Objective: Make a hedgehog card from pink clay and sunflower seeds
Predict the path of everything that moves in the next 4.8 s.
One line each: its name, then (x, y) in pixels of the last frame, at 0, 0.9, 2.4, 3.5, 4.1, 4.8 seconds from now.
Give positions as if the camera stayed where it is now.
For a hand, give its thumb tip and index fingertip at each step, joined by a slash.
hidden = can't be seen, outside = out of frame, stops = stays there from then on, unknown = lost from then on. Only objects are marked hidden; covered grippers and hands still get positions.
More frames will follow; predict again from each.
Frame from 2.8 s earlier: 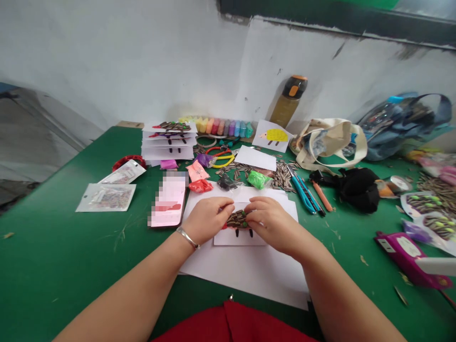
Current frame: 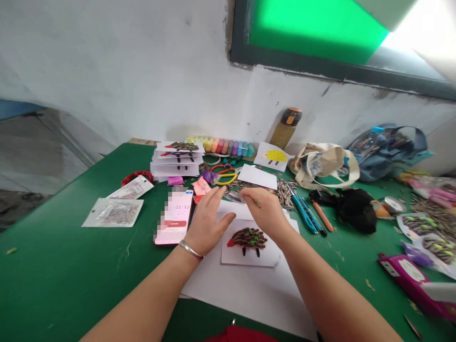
small plastic bag of black clay: (232, 193) (236, 218) (236, 219) (239, 227) stops
left hand: (233, 213)/(226, 188) (244, 223)/(237, 228) (246, 223)/(245, 225) (249, 230)/(247, 234) (249, 231)/(247, 235) (247, 233)/(246, 231)
right hand: (247, 196)/(238, 196) (258, 213)/(254, 212) (251, 221)/(254, 224) (260, 224)/(264, 238) (252, 236)/(254, 240) (251, 237)/(253, 239)

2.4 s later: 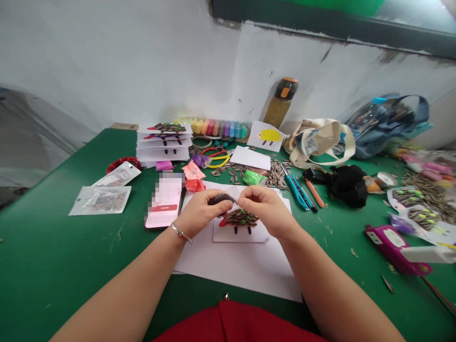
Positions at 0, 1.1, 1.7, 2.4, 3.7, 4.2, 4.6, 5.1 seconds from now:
small plastic bag of black clay: (223, 199) (224, 207) (222, 208) (223, 207) (223, 209) (221, 204) (221, 205) (220, 210)
left hand: (233, 203)/(233, 206) (235, 209)/(234, 213) (235, 210)/(233, 214) (233, 213)/(232, 211) (234, 214)/(233, 211) (233, 205)/(230, 206) (230, 200)/(228, 206) (233, 204)/(232, 211)
right hand: (238, 201)/(242, 204) (246, 203)/(250, 216) (237, 215)/(241, 219) (238, 216)/(240, 218) (237, 216)/(239, 220) (238, 211)/(235, 208) (235, 208)/(226, 212) (235, 210)/(229, 216)

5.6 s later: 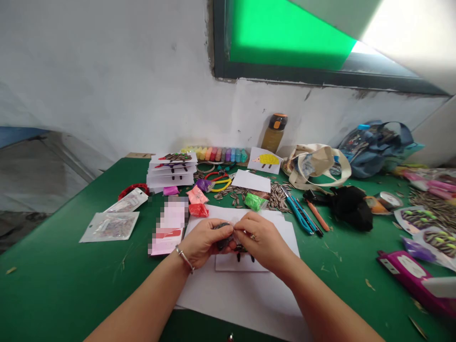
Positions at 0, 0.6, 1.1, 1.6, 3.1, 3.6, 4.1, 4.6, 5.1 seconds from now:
small plastic bag of black clay: (224, 234) (226, 233) (224, 230) (225, 229) (234, 202) stops
left hand: (236, 227)/(235, 235) (238, 229)/(236, 236) (238, 232)/(233, 232) (233, 219)/(232, 225) (239, 223)/(239, 230) (238, 226)/(238, 237) (239, 232)/(240, 243) (244, 231)/(240, 240) (241, 226)/(244, 234)
right hand: (238, 230)/(234, 237) (242, 233)/(238, 239) (242, 233)/(239, 237) (241, 221)/(242, 228) (239, 229)/(235, 238) (240, 231)/(235, 235) (239, 234)/(243, 239) (240, 237)/(242, 238) (245, 230)/(239, 237)

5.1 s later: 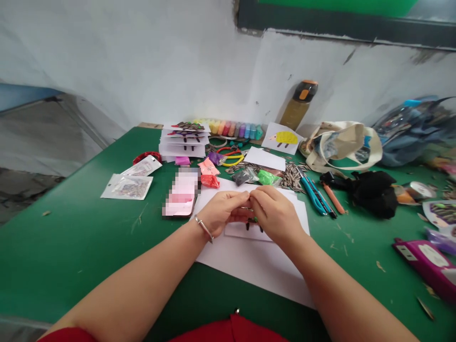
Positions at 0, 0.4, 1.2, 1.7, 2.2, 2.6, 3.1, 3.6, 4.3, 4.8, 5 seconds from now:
left hand: (254, 193)/(256, 202) (240, 182)/(260, 195) (241, 182)/(250, 194) (242, 185)/(246, 192) (241, 184)/(244, 191) (241, 184)/(243, 190) (242, 184)/(243, 192) (242, 188)/(244, 196) stops
right hand: (256, 199)/(250, 206) (259, 196)/(251, 197) (263, 189)/(262, 198) (262, 192)/(256, 187) (262, 190)/(267, 202) (260, 193)/(259, 197) (264, 189)/(261, 187) (260, 195)/(256, 196) (255, 194)/(261, 209) (257, 195)/(252, 194) (256, 195)/(255, 202)

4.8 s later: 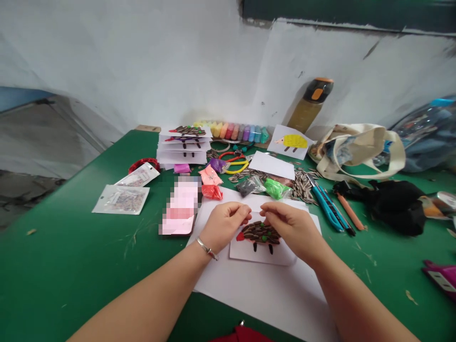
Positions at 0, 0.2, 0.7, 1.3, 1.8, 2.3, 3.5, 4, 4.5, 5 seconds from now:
right hand: (267, 212)/(260, 210) (266, 213)/(264, 219) (267, 214)/(261, 214) (264, 217)/(267, 221) (266, 217)/(260, 220) (266, 217)/(261, 223) (242, 237)/(237, 240) (253, 236)/(244, 239) (252, 239)/(241, 240) (251, 241)/(240, 242)

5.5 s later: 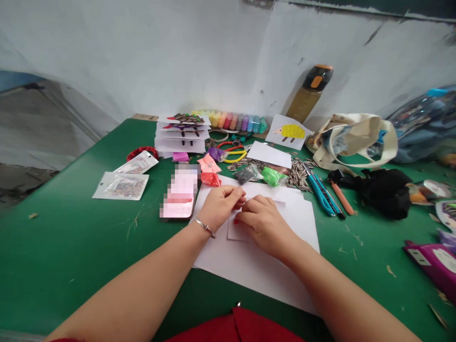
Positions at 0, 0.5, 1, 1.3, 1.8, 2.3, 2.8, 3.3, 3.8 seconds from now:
right hand: (242, 219)/(236, 222) (241, 219)/(238, 223) (241, 220)/(239, 224) (245, 216)/(241, 219) (242, 218)/(238, 222) (246, 223)/(242, 227) (249, 220)/(241, 222) (260, 208)/(252, 209) (283, 208)/(277, 204)

